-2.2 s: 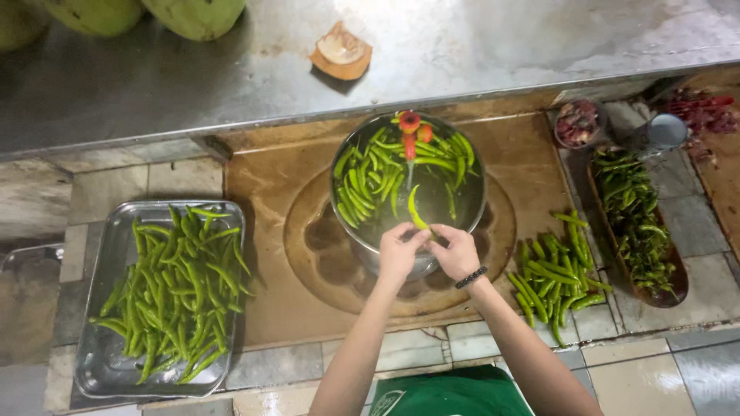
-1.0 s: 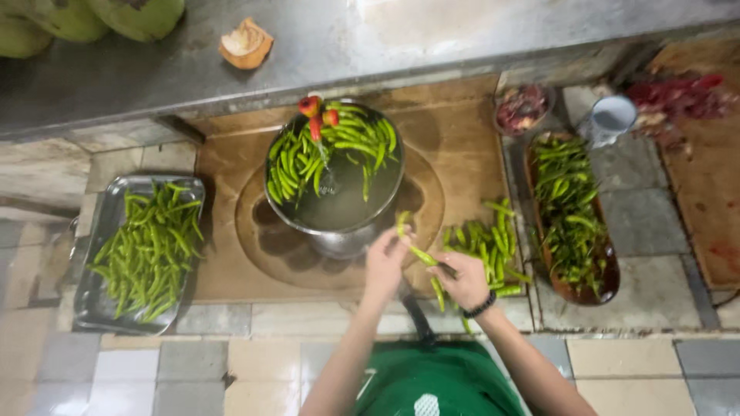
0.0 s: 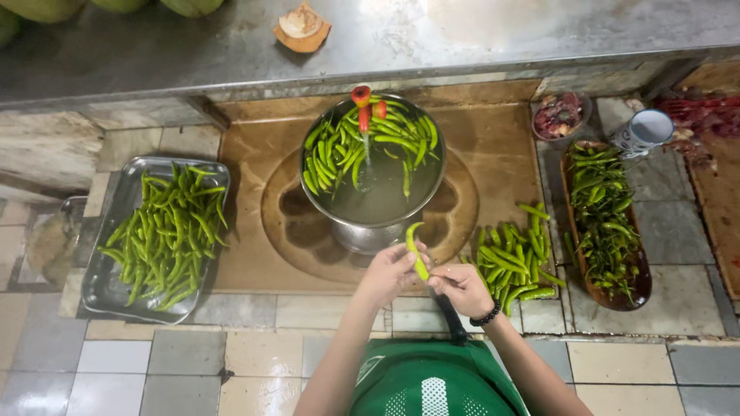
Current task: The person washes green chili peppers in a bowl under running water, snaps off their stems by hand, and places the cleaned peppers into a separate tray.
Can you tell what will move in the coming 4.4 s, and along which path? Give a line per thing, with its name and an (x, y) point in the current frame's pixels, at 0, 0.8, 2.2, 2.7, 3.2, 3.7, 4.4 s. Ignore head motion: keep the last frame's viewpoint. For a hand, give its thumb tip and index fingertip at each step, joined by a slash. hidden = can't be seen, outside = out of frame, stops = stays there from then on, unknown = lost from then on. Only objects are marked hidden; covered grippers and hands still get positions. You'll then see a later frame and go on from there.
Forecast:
curved green chili pepper: (414, 250) (397, 247) hidden hidden hidden hidden hidden
green chili pepper: hidden hidden hidden hidden (394, 187) (379, 202) hidden
left hand: (415, 254)/(424, 246) (408, 262)/(408, 255) (396, 198)/(398, 196) (195, 223)/(185, 212) (333, 215)/(333, 204) (379, 204)/(385, 200) (393, 194)/(390, 189)
right hand: (432, 282)/(429, 282) (601, 245)/(626, 232) (430, 250)/(436, 242) (414, 190)/(431, 161) (391, 207)/(392, 203) (390, 220)/(388, 222) (598, 261)/(636, 261)

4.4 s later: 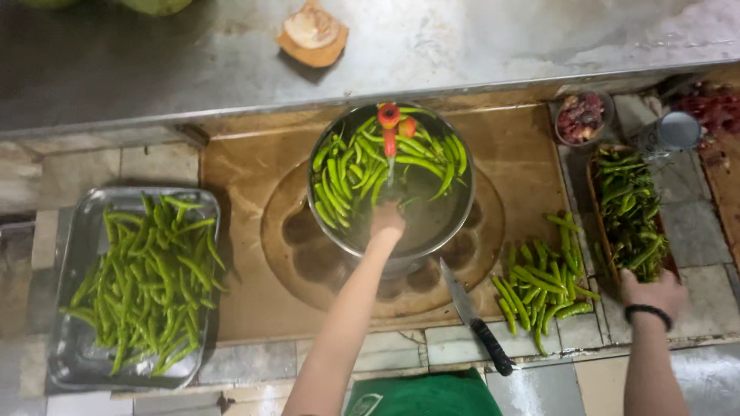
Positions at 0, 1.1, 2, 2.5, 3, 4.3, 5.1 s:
short green chili pepper: hidden hidden (433, 235) (437, 243) (437, 254) hidden hidden
left hand: (403, 209)/(397, 202) (387, 223)/(384, 219) (434, 234)/(433, 224) (434, 243)/(440, 238) (436, 254)/(437, 249) (381, 204)/(380, 203) (394, 256)/(395, 249)
right hand: (621, 270)/(658, 269) (446, 180)/(442, 172) (453, 249)/(448, 247) (451, 265)/(447, 263) (476, 274)/(470, 267) (602, 308)/(608, 303) (413, 207)/(411, 209)

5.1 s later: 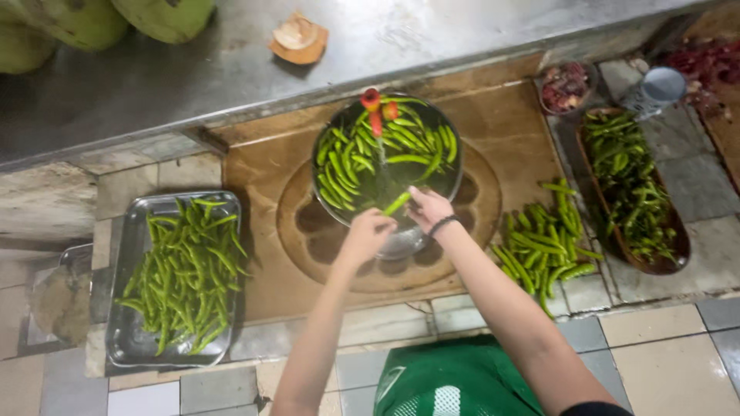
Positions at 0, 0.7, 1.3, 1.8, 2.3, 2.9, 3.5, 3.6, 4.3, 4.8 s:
black-handled kitchen knife: (478, 284) (478, 284) (478, 284) (478, 284) (468, 267) (529, 237) (609, 238) (613, 242) (626, 234) (608, 239)
green chili pepper: (398, 203) (239, 220) (258, 243) (273, 262) stops
long green chili pepper: hidden (403, 194) (399, 216) (383, 234) (386, 250) (452, 238) (521, 233) (512, 231) (539, 252) (495, 241)
left hand: (393, 228)/(394, 223) (257, 242)/(249, 235) (371, 228)/(369, 216) (381, 223)/(378, 219) (388, 239)/(382, 235) (455, 229)/(452, 225) (537, 222)/(532, 220) (529, 221)/(524, 219) (574, 256)/(571, 246) (523, 242)/(513, 236)
right hand: (412, 188)/(412, 190) (406, 216)/(412, 212) (407, 236)/(406, 241) (601, 219)/(626, 214) (462, 295)/(463, 277) (493, 256)/(497, 254) (580, 234)/(570, 249) (585, 234)/(576, 249) (579, 252)/(573, 253) (571, 245)/(573, 262)

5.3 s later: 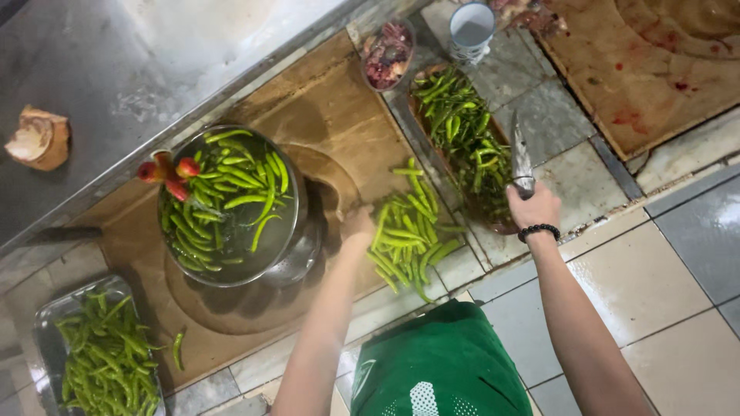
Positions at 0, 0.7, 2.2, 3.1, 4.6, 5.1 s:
black-handled kitchen knife: (523, 176) (524, 226) (544, 276) (366, 256) (349, 291) (349, 291)
long green chili pepper: (383, 215) (345, 206) (423, 172) (396, 187) stops
small curved green chili pepper: hidden hidden hidden hidden (240, 239) (211, 255)
left hand: (369, 215)/(370, 207) (351, 213)/(332, 202) (441, 191)/(434, 182) (304, 235)/(302, 230) (223, 230)/(224, 228) (218, 256)/(219, 249)
right hand: (510, 187)/(527, 192) (501, 230)/(511, 240) (519, 268)/(529, 275) (390, 282)/(389, 260) (280, 249)/(284, 236) (290, 245)/(298, 227)

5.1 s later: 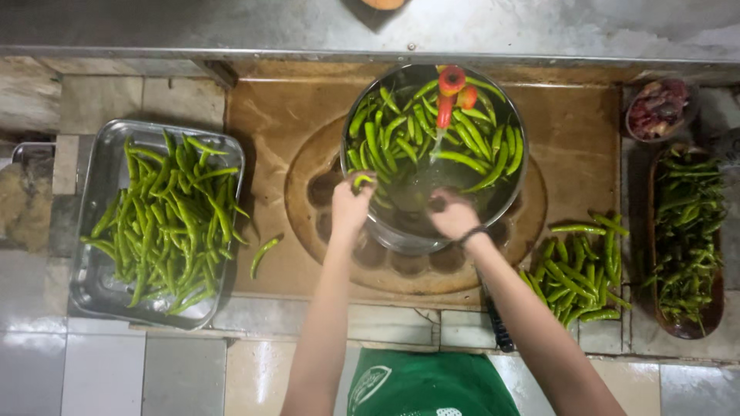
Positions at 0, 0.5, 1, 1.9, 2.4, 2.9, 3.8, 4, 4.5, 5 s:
black-handled kitchen knife: (493, 312) (493, 312) (493, 312) (493, 312) (493, 312) (493, 312) (507, 278) (536, 291) outside outside
small curved green chili pepper: (363, 180) (318, 231) (372, 189) (425, 203) (411, 202) (435, 185) (426, 187) (458, 189) (641, 268) (665, 282)
long green chili pepper: hidden hidden hidden hidden hidden hidden (435, 208) (468, 207) (670, 287) (703, 298)
left hand: (374, 187)/(375, 179) (330, 230)/(325, 224) (355, 200)/(367, 181) (429, 200)/(427, 180) (401, 202)/(412, 188) (446, 195)/(446, 188) (430, 193)/(444, 194) (462, 197)/(480, 202) (647, 286)/(644, 290) (675, 298)/(667, 301)
right hand: (425, 213)/(433, 199) (402, 218)/(402, 205) (428, 202)/(433, 193) (452, 195)/(441, 194) (715, 233)/(697, 231) (522, 205)/(523, 191) (502, 302)/(516, 285) (522, 295)/(526, 285) (677, 304)/(671, 299) (709, 305)/(693, 314)

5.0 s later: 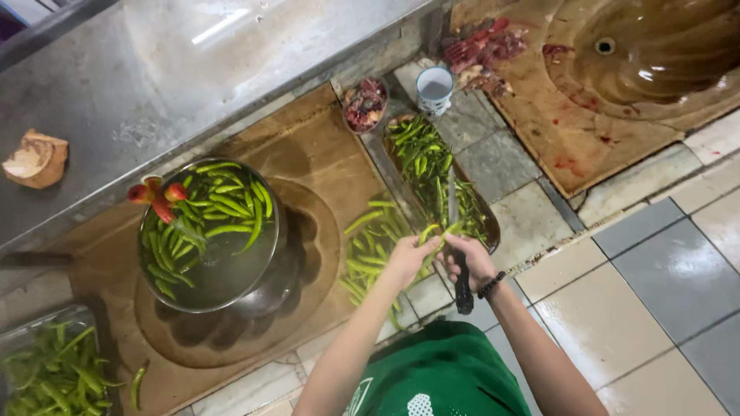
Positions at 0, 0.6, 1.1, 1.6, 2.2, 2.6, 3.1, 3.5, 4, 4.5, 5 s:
black-handled kitchen knife: (457, 243) (452, 253) (433, 247) (362, 296) (352, 302) (336, 310) stops
green chili pepper: (138, 385) (138, 385) (138, 385) (138, 385) (138, 385) (114, 378) hidden hidden hidden hidden hidden
small curved green chili pepper: (428, 232) (388, 241) hidden hidden hidden hidden hidden hidden hidden hidden hidden
long green chili pepper: (451, 230) (397, 248) (318, 266) (167, 343) hidden hidden hidden hidden hidden hidden hidden
thin green chili pepper: hidden hidden hidden hidden hidden hidden hidden hidden (104, 327) (118, 318) (118, 318)
left hand: (438, 240)/(441, 245) (394, 243)/(391, 248) (296, 256)/(318, 243) (171, 345)/(169, 336) (128, 367)/(113, 361) (151, 375)/(149, 364) (68, 385)/(61, 379) (41, 379)/outside (129, 374)/(118, 354) (200, 374)/(184, 360) (309, 313)/(297, 297)
right hand: (448, 235)/(446, 247) (458, 223)/(446, 249) (447, 228)/(436, 257) (384, 253)/(374, 282) (362, 309)/(373, 304) (357, 311)/(368, 300) (364, 295)/(376, 291) (384, 293)/(397, 291) (405, 265)/(416, 260) (420, 208)/(427, 206) (440, 201)/(445, 196)

